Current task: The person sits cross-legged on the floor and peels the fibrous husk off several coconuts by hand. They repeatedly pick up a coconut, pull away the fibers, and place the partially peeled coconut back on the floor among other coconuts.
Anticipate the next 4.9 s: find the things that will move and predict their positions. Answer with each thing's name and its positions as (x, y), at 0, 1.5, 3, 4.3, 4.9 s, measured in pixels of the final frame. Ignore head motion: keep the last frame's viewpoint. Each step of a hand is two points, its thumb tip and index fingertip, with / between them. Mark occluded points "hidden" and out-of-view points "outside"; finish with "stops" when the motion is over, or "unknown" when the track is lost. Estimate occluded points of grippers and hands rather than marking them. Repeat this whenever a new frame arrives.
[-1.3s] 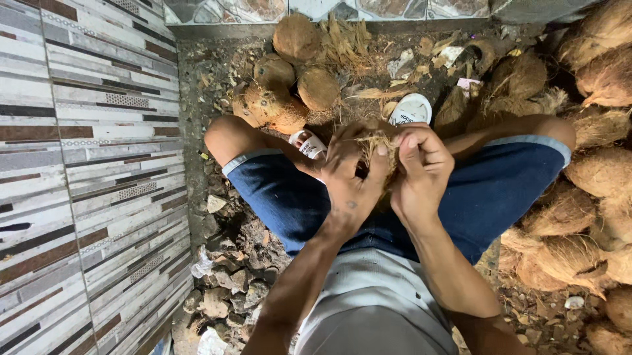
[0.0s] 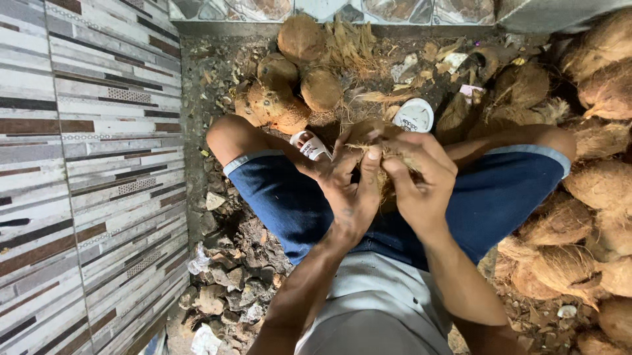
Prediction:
brown partly peeled coconut: (380, 166) (386, 176) (379, 167) (377, 168) (373, 154)
strip of coconut husk: (387, 153) (402, 159) (400, 152) (402, 157) (431, 153)
left hand: (382, 150)/(383, 152) (382, 142)/(385, 159) (379, 128)/(381, 151) (380, 125)/(380, 154) (352, 117)/(354, 139)
right hand: (389, 164)/(388, 151) (418, 168)/(419, 202) (386, 148)/(410, 184) (422, 154)/(399, 177) (462, 139)/(428, 165)

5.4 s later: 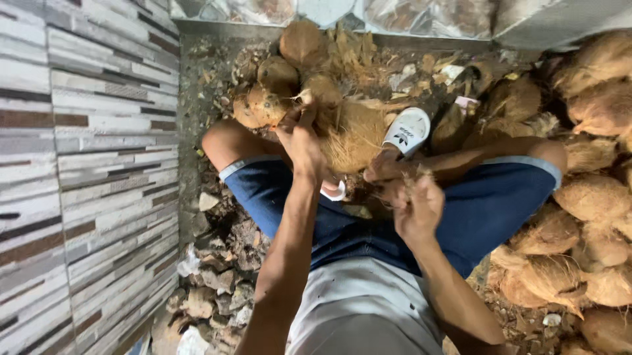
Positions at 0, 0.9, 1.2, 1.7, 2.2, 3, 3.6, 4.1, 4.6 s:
brown partly peeled coconut: (351, 138) (317, 117) (326, 117) (328, 114) (338, 118) (361, 138) (370, 147) (372, 170) (369, 177)
strip of coconut husk: (410, 180) (410, 112) (386, 86) (357, 45) (348, 45) (354, 48) stops
tuft of coconut fibers: hidden hidden hidden hidden hidden hidden (375, 143) (374, 169) (376, 165)
left hand: (311, 99)/(317, 109) (302, 107)/(306, 128) (317, 121)/(312, 139) (325, 124)/(335, 124) (339, 120)/(344, 136) (389, 149)/(380, 145) (366, 201)/(330, 122) (366, 164)/(352, 137) (363, 160)/(353, 143)
right hand: (425, 182)/(405, 207) (420, 101)/(405, 114) (383, 87)/(384, 91) (368, 58)/(365, 46) (356, 62)/(351, 58) (394, 142)/(362, 147) (409, 134)/(387, 131) (404, 172)/(394, 170) (379, 190)/(396, 160)

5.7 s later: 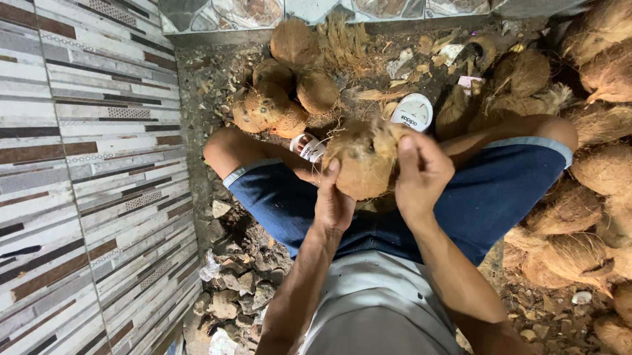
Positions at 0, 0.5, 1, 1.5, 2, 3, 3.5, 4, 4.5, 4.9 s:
brown partly peeled coconut: (362, 163) (361, 175) (359, 172) (369, 171) (358, 175) (364, 181) (352, 183) (349, 181) (354, 188) (368, 177)
tuft of coconut fibers: (378, 138) (380, 154) (377, 171) (401, 161) (400, 155) (415, 167) hidden hidden hidden hidden
left hand: (339, 159)/(350, 147) (339, 156)/(350, 152) (340, 157)/(349, 140) (320, 141)/(354, 145) (321, 146)/(359, 152) (344, 166)/(339, 147) (322, 167)/(339, 156) (315, 158)/(338, 153) (322, 165)/(341, 155) (329, 184)/(339, 133)
right hand: (404, 144)/(398, 135) (409, 139)/(398, 146) (417, 139)/(398, 157) (438, 128)/(425, 144) (428, 170)/(397, 144) (452, 147)/(428, 183) (416, 140)/(405, 181) (416, 153)/(389, 161) (444, 142)/(427, 178) (432, 134)/(421, 179)

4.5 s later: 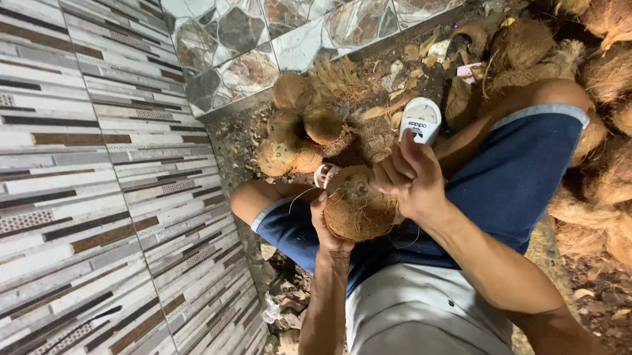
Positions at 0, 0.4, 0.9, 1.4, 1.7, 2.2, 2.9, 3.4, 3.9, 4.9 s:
brown partly peeled coconut: (359, 204) (355, 192) (353, 193) (359, 191) (358, 190) (352, 196) (355, 206) (345, 195) (344, 185) (343, 196)
tuft of coconut fibers: hidden hidden hidden hidden hidden hidden (368, 197) (359, 163) hidden hidden
left hand: (322, 191)/(341, 178) (316, 207)/(324, 160) (343, 184)/(339, 160) (343, 184)/(349, 167) (336, 173)/(345, 164) (327, 175)/(343, 169) (335, 181)/(343, 160) (319, 176)/(319, 161) (305, 192)/(321, 155) (326, 196)/(323, 156)
right hand: (412, 142)/(410, 179) (391, 139)/(398, 181) (367, 186)/(387, 218) (328, 234)/(339, 226) (356, 176)/(382, 209) (313, 242)/(312, 219) (334, 196)/(357, 220) (334, 167)/(341, 155) (341, 198)/(363, 213) (357, 211)/(366, 225)

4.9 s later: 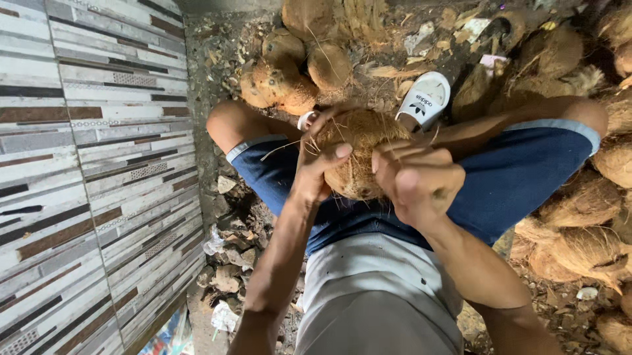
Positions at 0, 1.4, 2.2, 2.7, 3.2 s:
brown partly peeled coconut: (362, 155) (356, 156) (360, 139) (374, 165) (368, 150)
tuft of coconut fibers: hidden hidden hidden (455, 153) (417, 145)
left hand: (352, 150)/(349, 103) (342, 135)/(352, 124) (373, 153)/(345, 100) (376, 150)/(384, 125) (390, 154)/(369, 107)
right hand: (398, 179)/(389, 195) (325, 227)/(341, 205) (452, 125)/(427, 158) (482, 134)/(437, 177) (368, 155)/(384, 146)

